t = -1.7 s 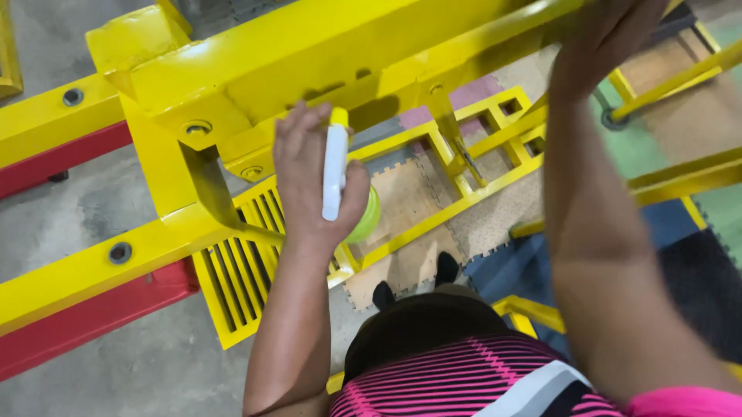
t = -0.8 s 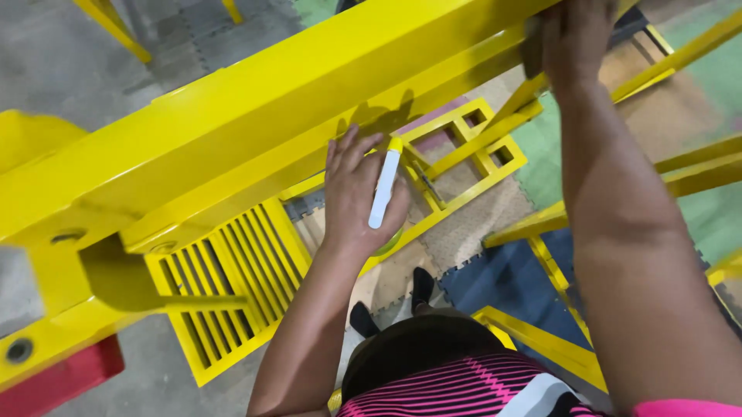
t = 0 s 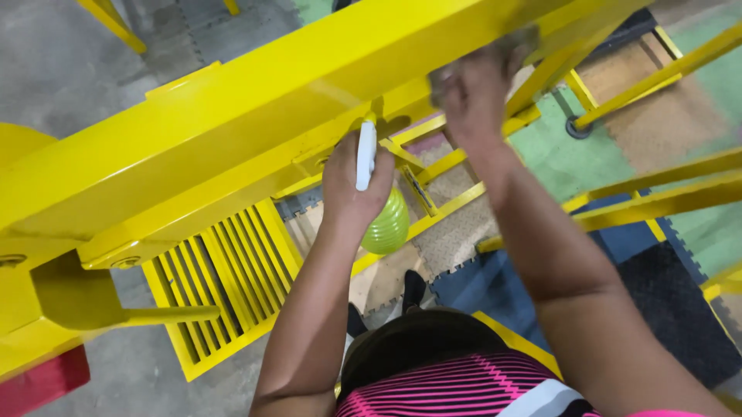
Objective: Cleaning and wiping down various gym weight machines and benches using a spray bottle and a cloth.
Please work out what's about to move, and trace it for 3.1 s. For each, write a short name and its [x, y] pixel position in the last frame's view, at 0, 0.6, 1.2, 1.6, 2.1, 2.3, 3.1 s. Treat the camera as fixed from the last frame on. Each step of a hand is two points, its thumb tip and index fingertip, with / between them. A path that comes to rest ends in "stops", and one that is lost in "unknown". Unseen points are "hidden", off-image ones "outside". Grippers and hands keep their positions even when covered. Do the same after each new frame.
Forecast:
green spray bottle with white trigger head: [366, 176] [335, 196] [346, 221] [396, 199] [440, 160] [444, 157] [436, 153]
olive green cloth: [481, 66] [458, 77] [420, 94] [514, 53] [592, 14] stops
left hand: [381, 151]/[373, 150] [354, 180]/[340, 183] [364, 201]/[350, 181] [414, 177]/[403, 155] [461, 138]/[457, 111] [463, 133]/[456, 110] [457, 135]/[450, 99]
right hand: [446, 75]/[449, 63] [429, 101]/[415, 79] [406, 118]/[390, 100] [475, 66]/[493, 30] [596, 12]/outside [589, 7]/outside outside

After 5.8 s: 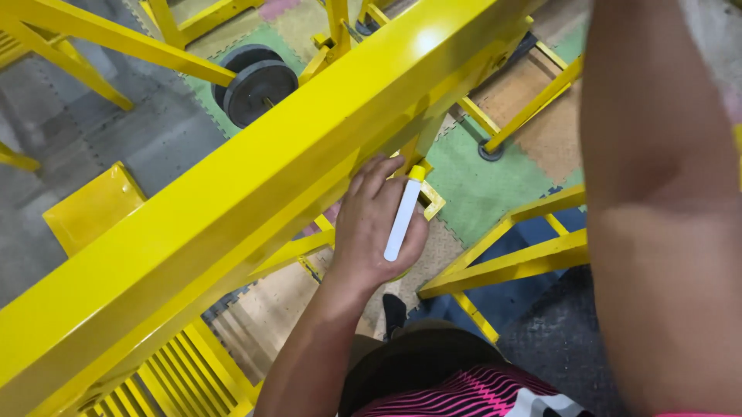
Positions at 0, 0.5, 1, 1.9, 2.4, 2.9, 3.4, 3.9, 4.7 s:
green spray bottle with white trigger head: [399, 234] [368, 250] [284, 320] [291, 317] [356, 265] [432, 229] [577, 236] [614, 234] [670, 162]
olive green cloth: hidden [494, 55] [329, 191] [337, 190] [390, 162] [439, 136] [659, 203] [673, 181] [712, 157]
left hand: [415, 211]/[408, 179] [384, 228]/[377, 197] [307, 294]/[301, 265] [316, 294]/[311, 268] [371, 245]/[372, 223] [453, 215]/[458, 193] [598, 236]/[606, 215] [634, 239]/[647, 219] [692, 171]/[712, 155]

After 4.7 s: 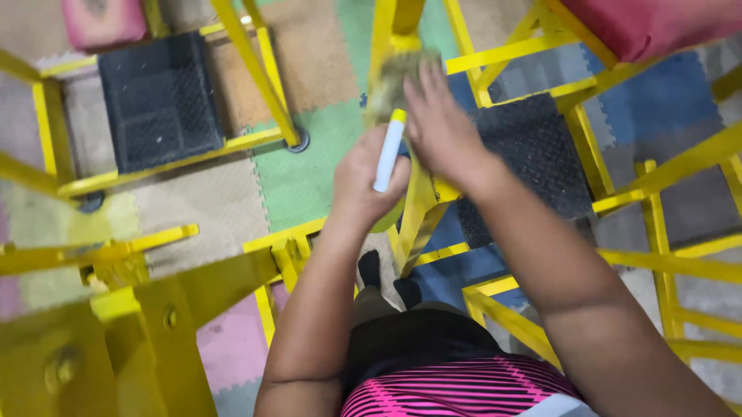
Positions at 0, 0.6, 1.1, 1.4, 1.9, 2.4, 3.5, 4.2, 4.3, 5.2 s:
green spray bottle with white trigger head: [385, 170] [362, 146] [383, 209] [379, 236] [384, 200] [358, 79] [346, 41] outside outside [348, 15]
olive green cloth: [399, 87] [383, 70] [430, 161] [455, 181] [406, 108] [399, 64] [402, 57] hidden hidden [432, 119]
left hand: [403, 159]/[397, 131] [376, 135]/[372, 110] [398, 203]/[396, 182] [394, 228]/[392, 202] [400, 190]/[395, 164] [378, 86]/[382, 68] [361, 62]/[389, 39] [351, 9]/[364, 10] [353, 7]/[364, 8] [350, 29]/[376, 33]
right hand: [408, 120]/[411, 80] [386, 89]/[394, 39] [426, 208]/[436, 167] [453, 215]/[459, 175] [401, 122]/[411, 76] [404, 99]/[409, 54] [394, 89]/[408, 52] [381, 64]/[403, 42] [381, 58]/[401, 39] [414, 119]/[438, 118]

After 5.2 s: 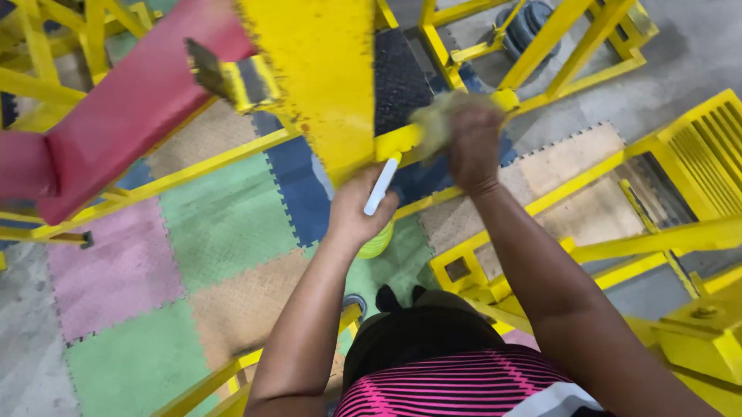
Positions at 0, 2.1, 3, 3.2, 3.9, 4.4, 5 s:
green spray bottle with white trigger head: [374, 202] [330, 259] [325, 241] [322, 239] [290, 239] [295, 257] [267, 265]
olive green cloth: [450, 122] [302, 75] hidden hidden hidden [341, 124] [302, 202]
left hand: [392, 196]/[391, 173] [350, 238]/[329, 218] [352, 211]/[323, 205] [351, 208]/[323, 197] [328, 200]/[284, 188] [321, 233]/[292, 216] [276, 248]/[255, 233]
right hand: [447, 140]/[450, 116] [351, 102]/[348, 81] unknown

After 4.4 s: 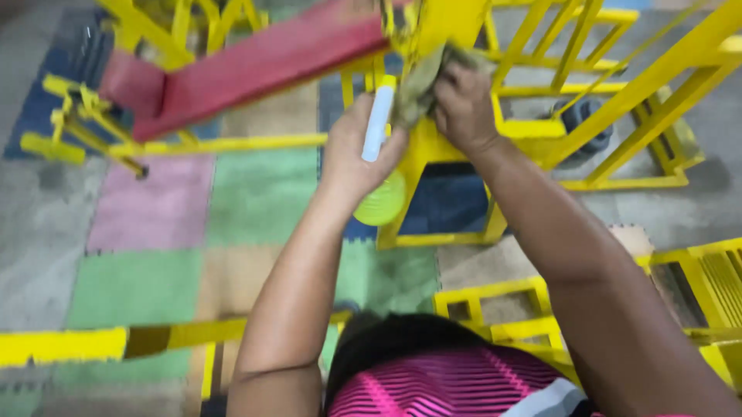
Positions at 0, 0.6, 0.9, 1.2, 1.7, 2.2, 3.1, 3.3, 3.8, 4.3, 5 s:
green spray bottle with white trigger head: [372, 148] [324, 185] [314, 117] [308, 82] [282, 55] [293, 31] outside outside outside outside outside
olive green cloth: [429, 83] [363, 158] [342, 93] [344, 81] [416, 14] [391, 11] outside [415, 5] outside outside outside
left hand: [400, 133]/[383, 115] [338, 173]/[326, 156] [325, 108]/[317, 89] [319, 79]/[317, 65] [297, 49]/[298, 39] [308, 25]/[312, 19] outside outside outside outside outside
right hand: [440, 100]/[433, 84] [370, 154]/[363, 141] [340, 100]/[332, 88] [344, 75]/[340, 68] [418, 23]/[424, 16] [394, 20]/[395, 13] outside [399, 29]/[406, 5] outside [344, 2]/outside [312, 3]/outside

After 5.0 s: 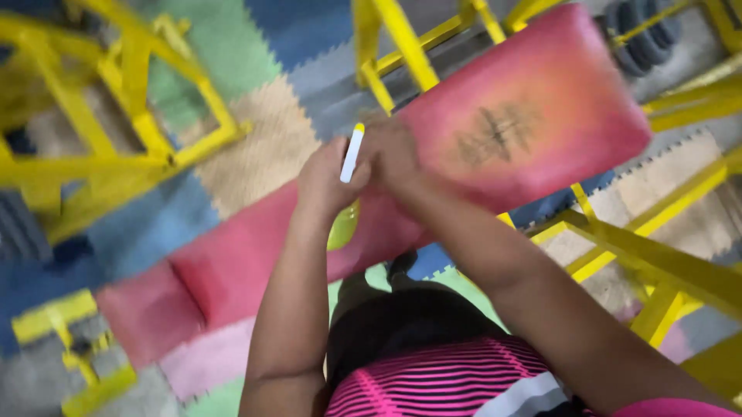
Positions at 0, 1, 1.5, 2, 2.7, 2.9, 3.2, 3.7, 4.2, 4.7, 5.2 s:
green spray bottle with white trigger head: [347, 173] [321, 238] [310, 262] [326, 272] [386, 210] [378, 202] [343, 210] [293, 246] [287, 259] [275, 267] [276, 281]
olive green cloth: [373, 120] [378, 146] [428, 146] [347, 229] [439, 135] [451, 118] [468, 94] [316, 176] [284, 201] [328, 208] [251, 227]
left hand: [367, 163]/[351, 155] [331, 230]/[320, 218] [321, 258]/[310, 244] [336, 272]/[333, 255] [400, 206]/[392, 192] [392, 198]/[383, 188] [354, 207]/[344, 199] [302, 238]/[292, 235] [294, 254]/[287, 252] [279, 263]/[273, 258] [279, 274]/[273, 271]
right hand: [367, 149]/[367, 139] [367, 164]/[360, 148] [439, 176]/[445, 153] [349, 266]/[346, 243] [440, 166]/[440, 147] unknown

